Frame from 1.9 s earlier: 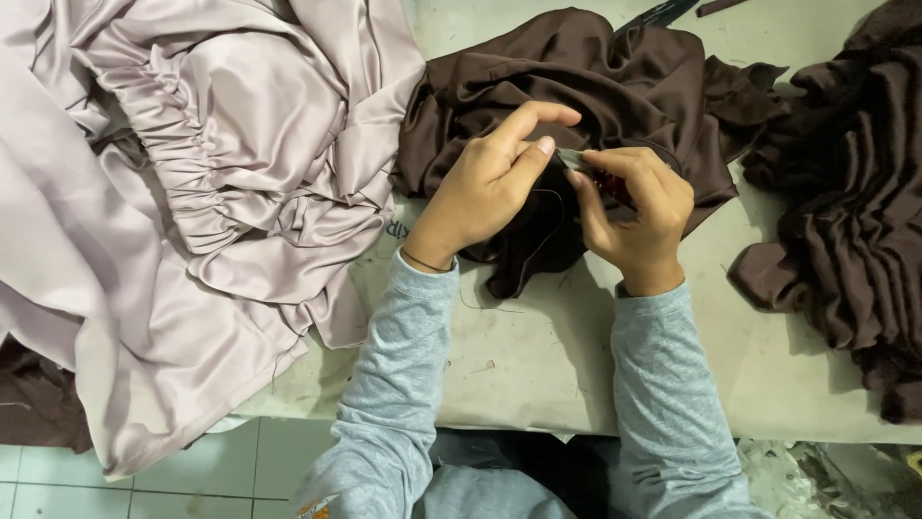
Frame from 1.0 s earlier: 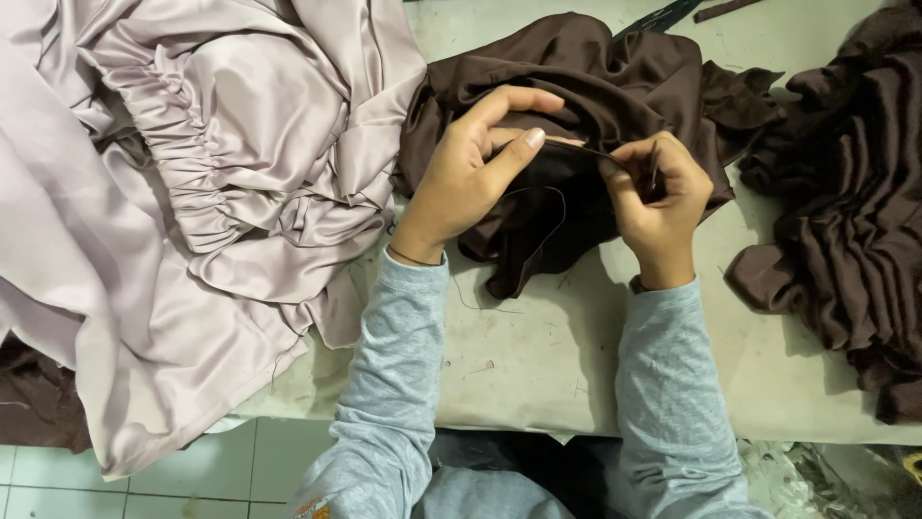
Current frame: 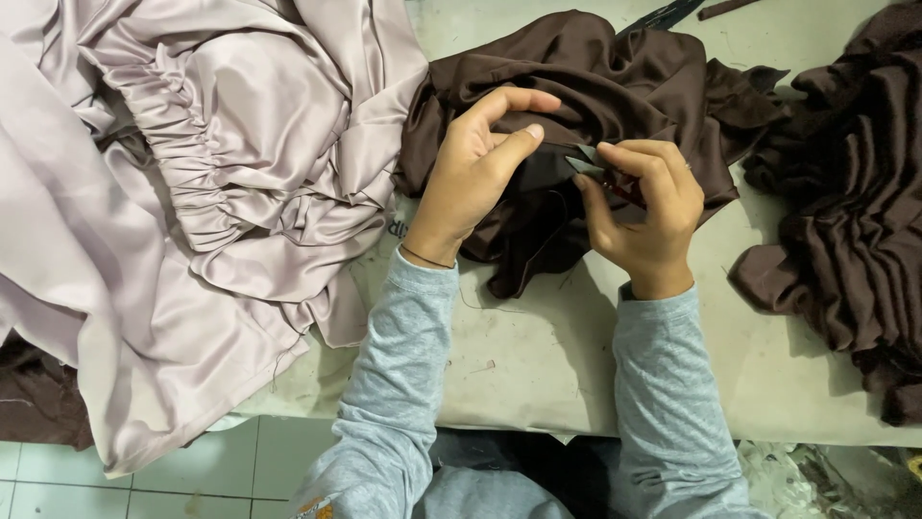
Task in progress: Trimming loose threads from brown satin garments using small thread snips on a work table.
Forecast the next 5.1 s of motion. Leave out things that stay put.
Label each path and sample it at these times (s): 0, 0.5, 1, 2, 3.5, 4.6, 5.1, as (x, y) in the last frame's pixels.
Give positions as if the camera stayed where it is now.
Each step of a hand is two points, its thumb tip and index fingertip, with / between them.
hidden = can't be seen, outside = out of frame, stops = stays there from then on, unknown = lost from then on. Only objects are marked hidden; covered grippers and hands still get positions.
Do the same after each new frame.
small red thread snips: (604, 172) (599, 173) (631, 172) (630, 181) (713, 166) (623, 166) (632, 166)
left hand: (539, 129)/(559, 109) (541, 134)/(563, 115) (535, 129)/(555, 109) (557, 142)/(573, 113) (536, 124)/(508, 141) (551, 129)/(521, 141) (550, 123)/(524, 140)
right hand: (580, 167)/(607, 152) (581, 167)/(600, 159) (604, 161)/(628, 143) (578, 176)/(615, 129) (697, 169)/(753, 90) (605, 155)/(629, 139) (617, 154)/(638, 139)

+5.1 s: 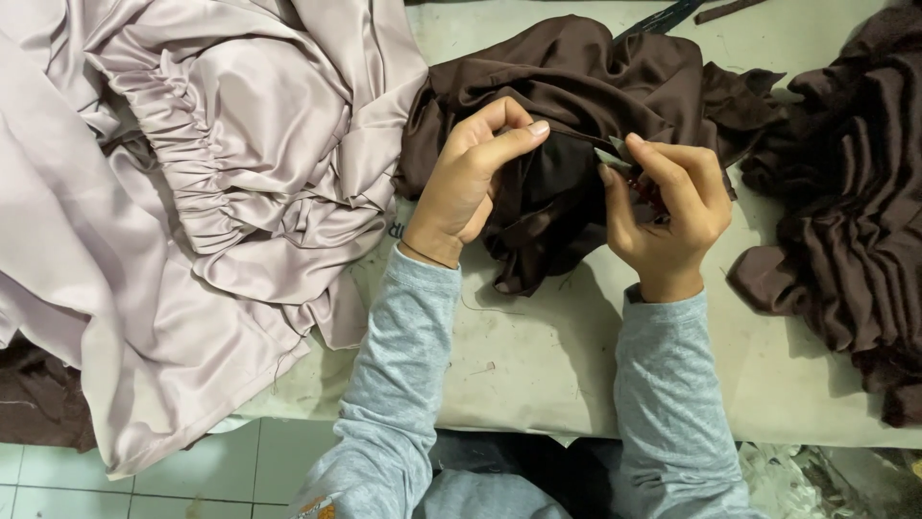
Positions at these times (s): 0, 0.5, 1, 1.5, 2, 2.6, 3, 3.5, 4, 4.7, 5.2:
brown satin garment: (575, 140) (575, 140) (576, 140) (576, 139) (568, 163) stops
small red thread snips: (628, 169) (620, 167) (615, 165) (714, 175) (723, 180) (700, 168) (673, 167) (622, 164) (610, 170) (608, 172) (603, 174)
left hand: (546, 127)/(521, 144) (548, 132)/(538, 141) (556, 138)/(545, 145) (509, 181)/(513, 171) (468, 135)/(432, 125) (560, 167)/(549, 155) (540, 131)/(493, 144) (523, 121)/(543, 114) (530, 128)/(557, 107) (532, 133)/(563, 113) (529, 131)/(561, 115)
right hand: (613, 156)/(633, 142) (601, 158)/(620, 136) (606, 156)/(613, 147) (661, 154)/(666, 156) (670, 181)/(675, 176) (655, 159)/(658, 155) (638, 138)/(638, 161) (612, 156)/(628, 132) (597, 161)/(615, 139) (596, 164)/(608, 143) (597, 164)/(603, 151)

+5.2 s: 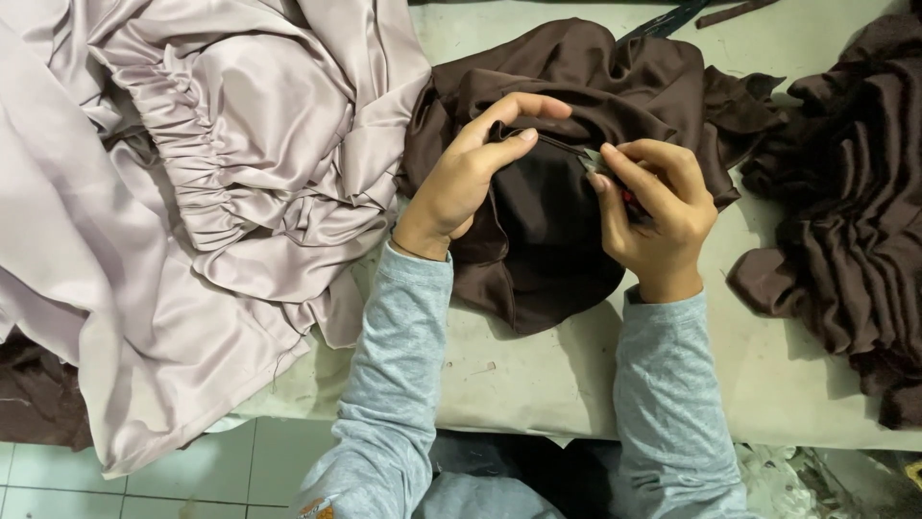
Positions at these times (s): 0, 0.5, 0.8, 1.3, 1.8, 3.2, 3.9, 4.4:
small red thread snips: (606, 174) (604, 175) (610, 174) (600, 178) (612, 172) (672, 156) (610, 174) (612, 173)
left hand: (535, 131)/(566, 115) (536, 135)/(568, 117) (539, 132)/(566, 128) (554, 137)/(574, 123) (556, 139)/(577, 121) (522, 121)/(504, 126) (554, 155)/(505, 173) (552, 160)/(506, 175)
right hand: (601, 165)/(607, 151) (597, 167)/(606, 150) (605, 161)/(605, 153) (593, 164)/(604, 141) (605, 160)/(614, 137) (648, 132)/(687, 102) (586, 171)/(617, 141) (593, 168)/(610, 147)

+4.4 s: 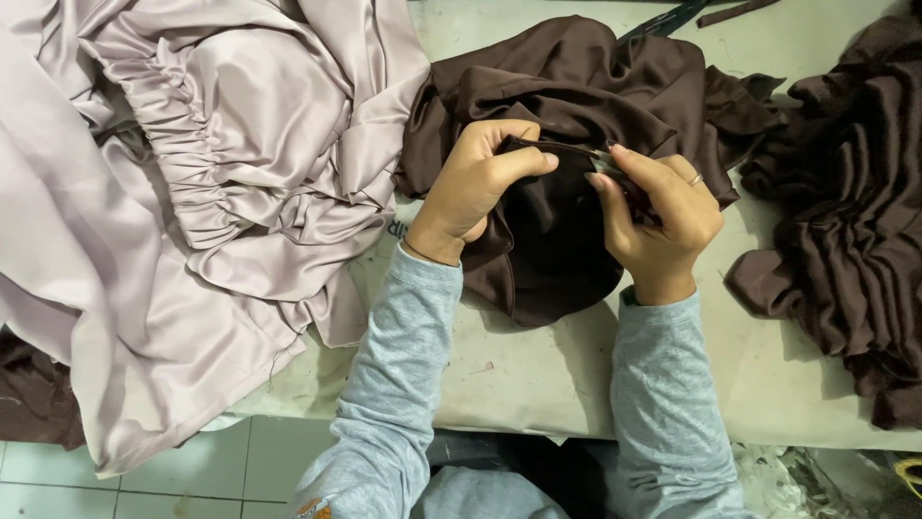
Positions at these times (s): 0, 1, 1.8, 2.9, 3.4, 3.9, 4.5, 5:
brown satin garment: (569, 160) (568, 161) (569, 160) (568, 161) (561, 153) stops
small red thread snips: (617, 173) (616, 168) (617, 174) (622, 166) (580, 152) (580, 122) (577, 123) (679, 104)
left hand: (557, 159)/(510, 174) (560, 155)/(514, 172) (577, 138)/(525, 170) (556, 127)/(559, 129) (534, 116)/(540, 123) (535, 100)/(545, 106) (528, 104)/(540, 110) (520, 111)/(531, 114)
right hand: (597, 167)/(614, 146) (594, 161)/(614, 152) (595, 170)/(619, 147) (602, 147)/(607, 136) (581, 164)/(577, 145) (571, 127)/(578, 124) (566, 109)/(564, 115) (690, 68)/(660, 63)

